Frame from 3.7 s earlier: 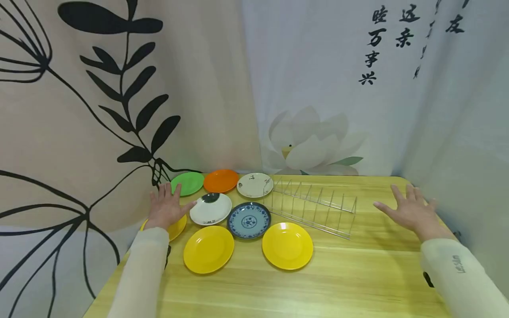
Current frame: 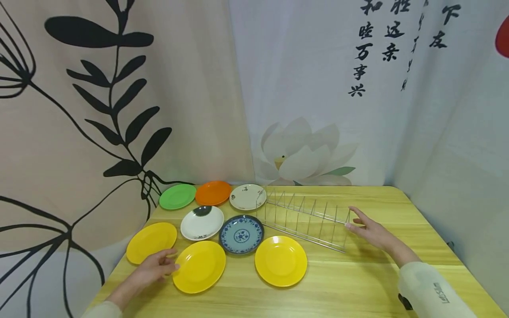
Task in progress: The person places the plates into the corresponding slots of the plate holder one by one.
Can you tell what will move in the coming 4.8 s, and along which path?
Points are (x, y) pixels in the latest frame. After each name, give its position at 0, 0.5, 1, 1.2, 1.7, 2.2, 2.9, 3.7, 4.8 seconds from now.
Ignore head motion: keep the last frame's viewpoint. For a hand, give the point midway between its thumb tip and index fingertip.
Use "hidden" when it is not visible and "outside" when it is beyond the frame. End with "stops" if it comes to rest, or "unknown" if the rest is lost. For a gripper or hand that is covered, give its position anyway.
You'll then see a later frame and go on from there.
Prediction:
yellow plate: (200, 267) (200, 266) (197, 265) (198, 267) (193, 248) (208, 217) (251, 193) (304, 192) (331, 201)
left hand: (174, 257) (176, 260) (174, 257) (174, 257) (168, 240) (183, 213) (227, 189) (283, 183) (315, 186)

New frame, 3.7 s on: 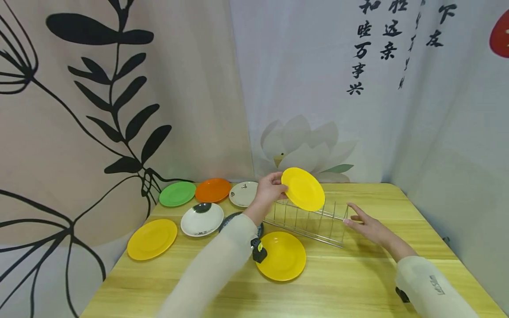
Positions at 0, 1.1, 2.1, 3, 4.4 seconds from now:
yellow plate: (303, 189) (329, 197) (334, 197) (339, 216) (339, 216)
left hand: (282, 180) (314, 183) (328, 187) (326, 194) (327, 197)

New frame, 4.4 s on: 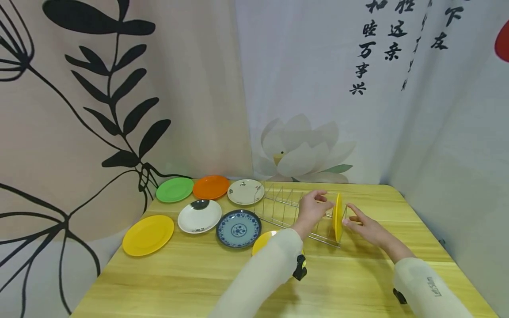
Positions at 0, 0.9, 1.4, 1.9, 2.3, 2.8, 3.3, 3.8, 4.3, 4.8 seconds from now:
yellow plate: (148, 235) (148, 235) (148, 235) (148, 235) (148, 235) (150, 235) (150, 235) (155, 230) stops
left hand: (327, 198) (280, 183) (229, 187) (175, 203) (141, 215) (120, 236) (122, 242) (128, 236) stops

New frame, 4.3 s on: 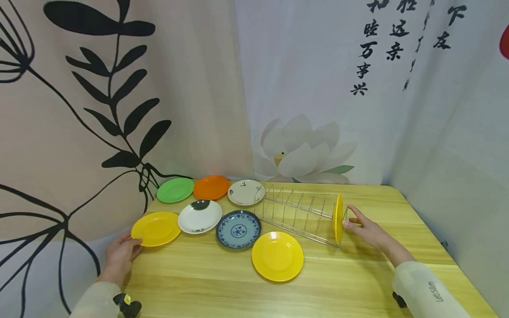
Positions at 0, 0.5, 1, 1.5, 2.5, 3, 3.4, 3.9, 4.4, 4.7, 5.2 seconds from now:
yellow plate: (156, 229) (154, 230) (151, 220) (185, 200) (257, 183) (292, 186) (309, 191) (318, 199) (327, 215) stops
left hand: (133, 236) (129, 236) (126, 224) (159, 204) (236, 178) (270, 180) (290, 183) (303, 188) (314, 195) (313, 198) (311, 198)

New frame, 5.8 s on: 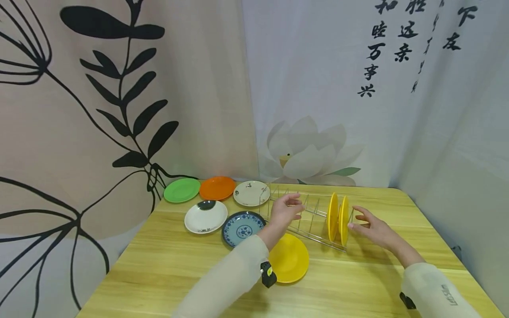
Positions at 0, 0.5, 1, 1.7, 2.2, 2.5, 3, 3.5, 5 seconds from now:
left hand: (298, 200) (267, 198) (236, 195) (196, 194) (172, 201) (170, 209) (177, 216) (181, 218) (176, 222)

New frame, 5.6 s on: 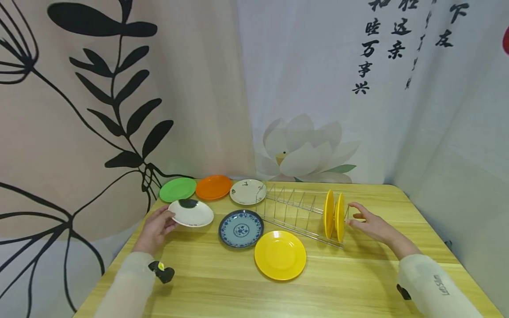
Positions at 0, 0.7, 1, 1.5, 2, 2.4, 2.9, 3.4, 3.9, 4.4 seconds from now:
white plate with dark patch: (191, 213) (206, 193) (220, 185) (242, 181) (260, 180) (280, 181) (299, 186) (308, 194) (313, 196) (317, 209)
left hand: (168, 210) (182, 191) (196, 182) (219, 175) (239, 172) (260, 171) (280, 175) (292, 181) (301, 183) (304, 190)

